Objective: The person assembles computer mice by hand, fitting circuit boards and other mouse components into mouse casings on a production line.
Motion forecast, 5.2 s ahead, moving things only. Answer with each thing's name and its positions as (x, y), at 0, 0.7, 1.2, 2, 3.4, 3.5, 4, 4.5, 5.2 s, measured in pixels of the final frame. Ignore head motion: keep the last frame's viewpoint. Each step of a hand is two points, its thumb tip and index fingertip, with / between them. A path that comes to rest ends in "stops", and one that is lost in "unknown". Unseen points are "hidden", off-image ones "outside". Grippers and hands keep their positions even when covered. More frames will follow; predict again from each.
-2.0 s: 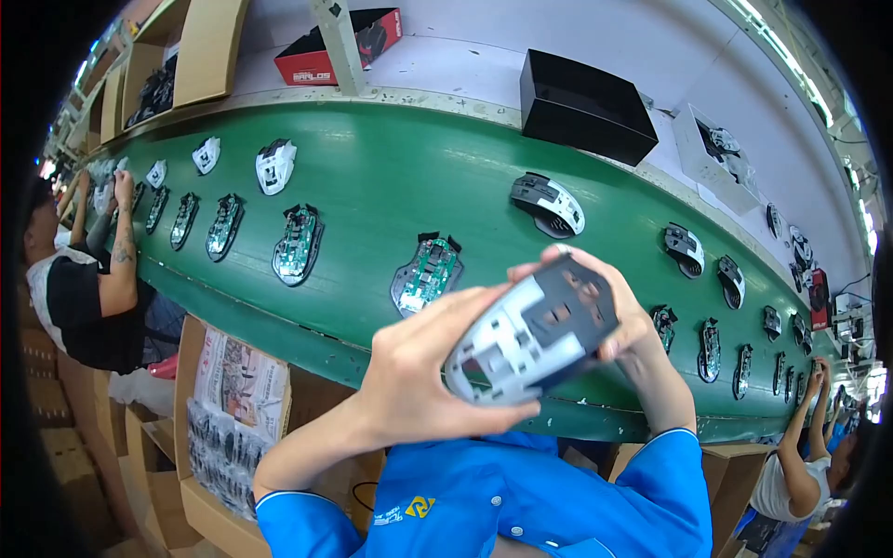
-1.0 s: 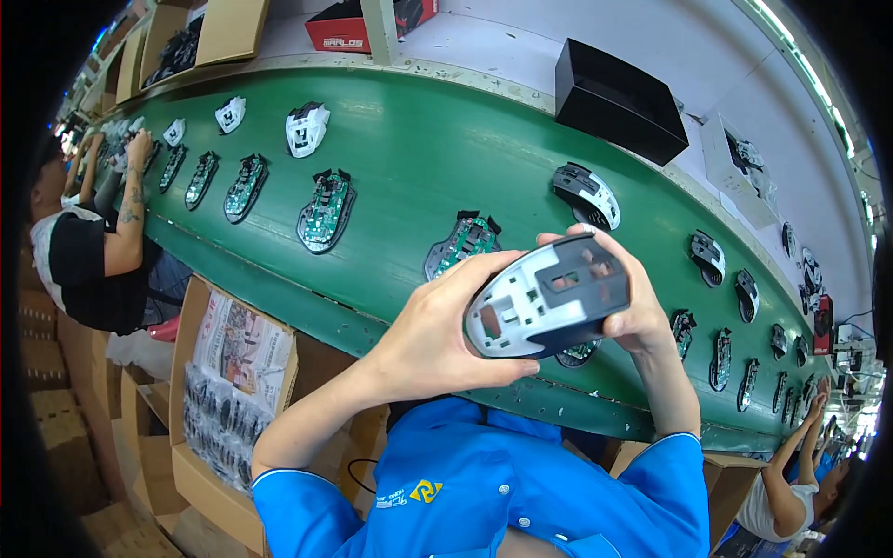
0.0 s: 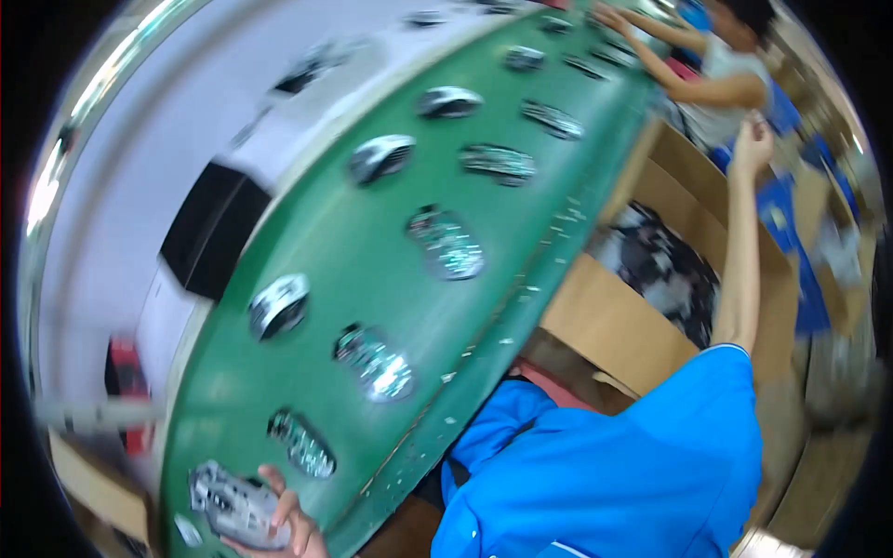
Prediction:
white and black mouse top shell: (240, 508) (276, 426) (309, 467) (313, 445) (391, 404) (395, 405) (407, 399) (410, 400) (374, 394)
small black button insert: hidden hidden hidden hidden (301, 518) (312, 519) (315, 508) (332, 505) (285, 508)
left hand: (227, 531)/(233, 471) (219, 448)/(279, 376) (244, 497)/(270, 439) (236, 492)/(251, 454) (284, 492)/(321, 468) (287, 498)/(326, 476) (303, 523)/(312, 468) (299, 509)/(296, 460) (286, 501)/(275, 484)
right hand: (747, 112)/(749, 115) (700, 180)/(700, 172) (226, 219)/(215, 204) (216, 224)/(212, 213) (314, 514)/(295, 507) (325, 508)/(304, 507) (316, 480)/(298, 495) (318, 485)/(287, 498) (307, 506)/(206, 486)

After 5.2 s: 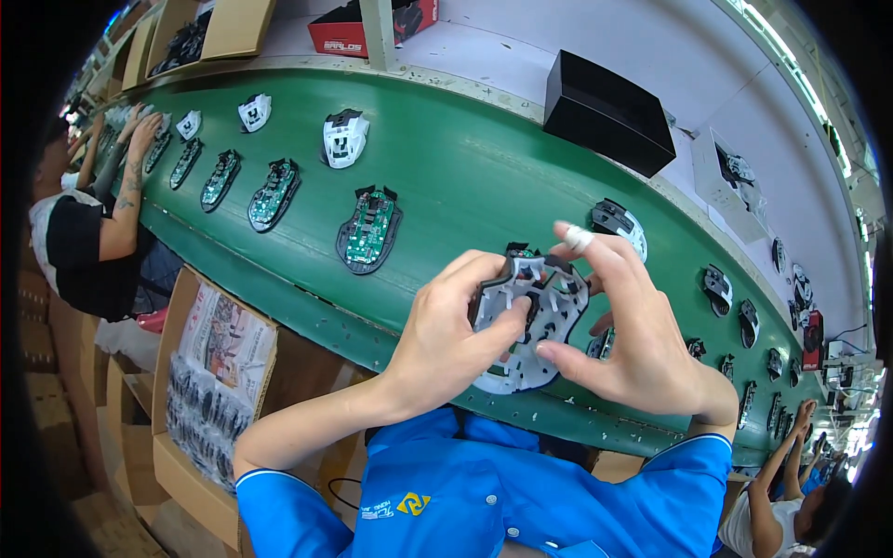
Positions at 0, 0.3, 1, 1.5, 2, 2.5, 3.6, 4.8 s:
white and black mouse top shell: (527, 321) (518, 293) (533, 282) (548, 266) (542, 268) (525, 245) (473, 150) (473, 150)
small black button insert: (530, 315) (522, 286) (527, 274) (543, 263) (537, 263) (516, 226) hidden hidden
left hand: (524, 308)/(522, 284) (512, 276)/(516, 252) (512, 269)/(509, 233) (512, 297)/(511, 215) (500, 292)/(499, 218) (496, 302)/(449, 178) (315, 177)/(314, 155) (377, 170)/(377, 145)
right hand: (555, 346)/(568, 223) (516, 334)/(567, 217) (526, 297)/(552, 208) (533, 289)/(569, 205) (523, 289)/(559, 213) (532, 258)/(528, 192) (627, 537)/(653, 539) (643, 540)/(644, 536)

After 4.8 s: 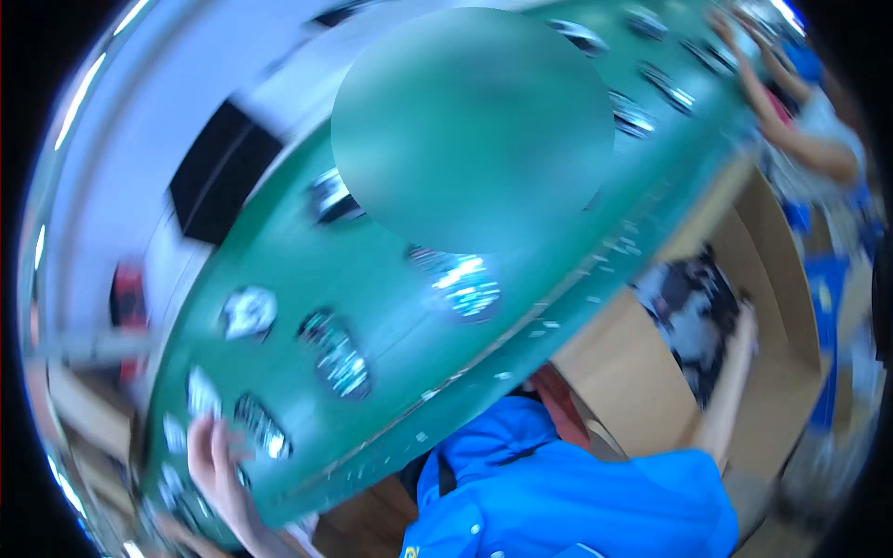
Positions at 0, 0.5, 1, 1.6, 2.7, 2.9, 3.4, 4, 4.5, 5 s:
white and black mouse top shell: (248, 312) (248, 312) (248, 312) (248, 312) (288, 346) (318, 354) (361, 329) (367, 323) stops
curved black side panel: hidden (270, 322) (214, 462) (199, 385) (210, 367) (204, 425) (261, 507) (273, 512) (274, 514) (272, 521)
left hand: (218, 425)/(208, 408) (215, 510)/(207, 500) (237, 539)/(230, 530) (203, 464)/(190, 457) (188, 458)/(194, 435) (207, 491)/(213, 455) (281, 537)/(203, 468) (293, 535)/(199, 483) stops
right hand: (748, 298)/(746, 292) (293, 341)/(243, 291) (214, 450)/(199, 455) (172, 401)/(185, 401) (216, 364)/(206, 350) (198, 420)/(195, 407) (258, 495)/(235, 484) (271, 499)/(247, 491) (271, 498)/(246, 495) (271, 507)/(243, 504)

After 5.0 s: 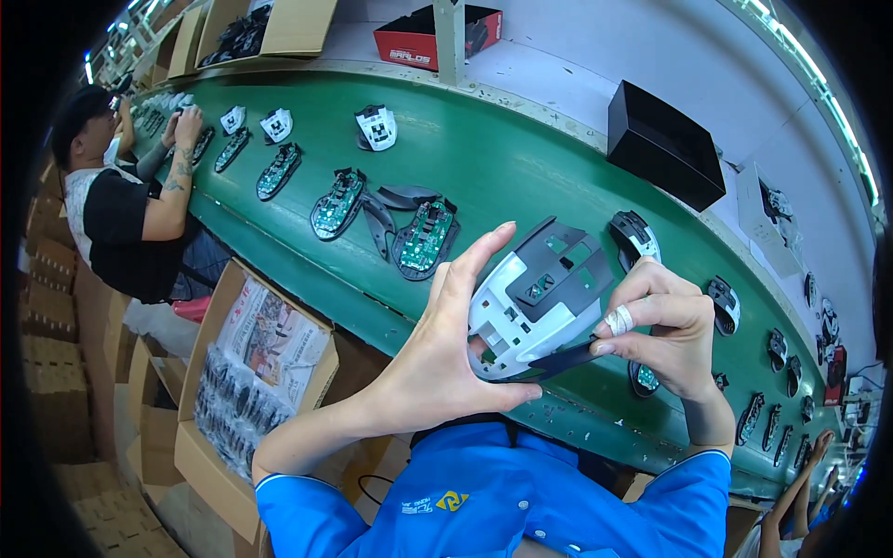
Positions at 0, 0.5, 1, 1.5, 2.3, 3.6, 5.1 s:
white and black mouse top shell: (537, 299) (534, 311) (569, 339) (553, 325) (548, 332) (400, 309) (417, 314)
curved black side panel: (561, 361) (569, 356) (591, 384) (579, 359) (570, 366) (383, 311) (469, 309)
left hand: (529, 389)/(506, 225) (526, 390)/(512, 259) (551, 416)/(541, 291) (544, 398)/(533, 297) (523, 408)/(519, 292) (361, 309)/(439, 286) (363, 252)/(466, 281)
right hand: (594, 358)/(598, 328) (602, 341)/(609, 310) (619, 381)/(575, 245) (619, 352)/(558, 257) (614, 350)/(552, 254) (703, 159)/(705, 137) (573, 221)/(574, 212)

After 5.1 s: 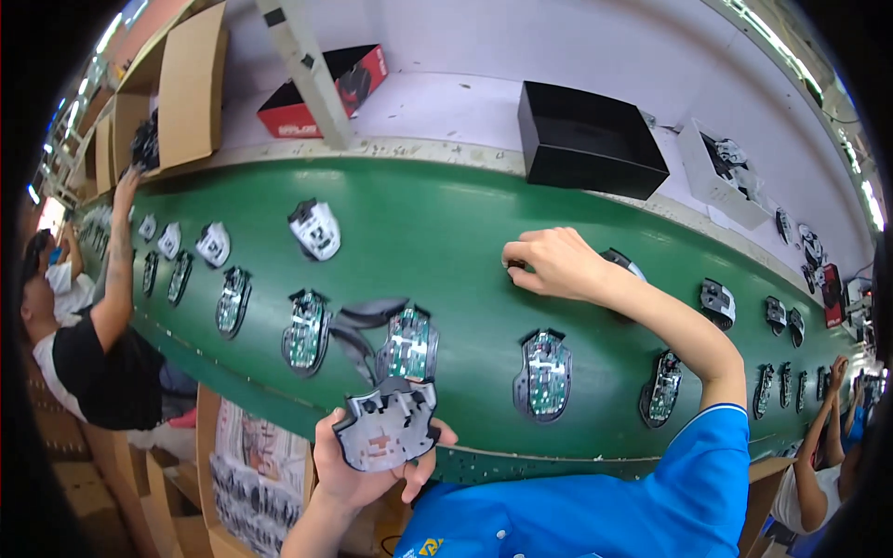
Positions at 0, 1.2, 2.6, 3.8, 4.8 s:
white and black mouse top shell: (386, 427) (477, 466) (449, 413) (475, 400) (481, 216)
curved black side panel: (427, 421) (532, 479) (513, 405) (542, 397) (529, 296)
small black button insert: (513, 264) (470, 483) (427, 433) (437, 433) hidden
left hand: (313, 402)/(417, 392) (441, 457)/(493, 449) (417, 425)/(418, 402) (418, 453)/(383, 401) (335, 259)/(286, 233)
right hand: (517, 271)/(515, 260) (523, 479)/(502, 479) (466, 471)/(458, 359) (446, 437)/(467, 348) (497, 234)/(471, 210)

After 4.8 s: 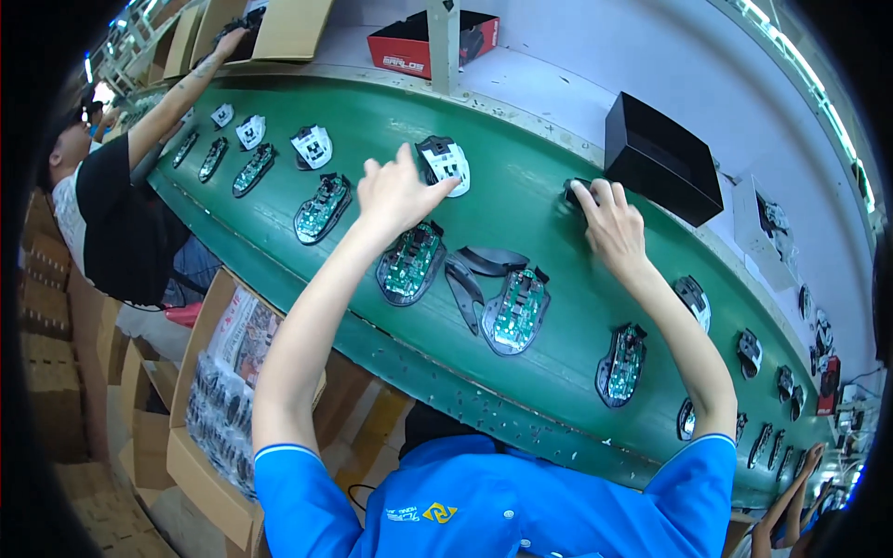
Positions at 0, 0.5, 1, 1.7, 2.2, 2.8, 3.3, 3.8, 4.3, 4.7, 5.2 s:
white and black mouse top shell: (579, 195) (609, 224) stops
white and black mouse top shell: (444, 165) (465, 138) (491, 181) (570, 378) (561, 377) (583, 386) (604, 397) (585, 384) (568, 401) (533, 349) (410, 265)
curved black side panel: (613, 273) (610, 242) stops
curved black side panel: (493, 261) (484, 239) (603, 216) (614, 429) (593, 446) (626, 439) (641, 454) (611, 440) (590, 463) (524, 393) (372, 300)
left hand: (451, 184)/(403, 145) (470, 166)/(433, 129) (499, 207)/(496, 199) (548, 451)/(531, 275) (541, 437)/(521, 283) (540, 436)/(543, 312) (560, 447)/(573, 334) (552, 438)/(555, 326) (556, 441)/(563, 339) (471, 400)/(492, 315) (335, 301)/(398, 277)
right hand: (596, 213)/(583, 185) (491, 260)/(491, 237) (609, 215)/(591, 185) (640, 367)/(628, 343) (622, 386)/(618, 358) (616, 394)/(642, 342) (653, 425)/(588, 282) (634, 413)/(584, 278) (591, 449)/(583, 311) (656, 313)/(632, 241) (666, 160)/(664, 144)

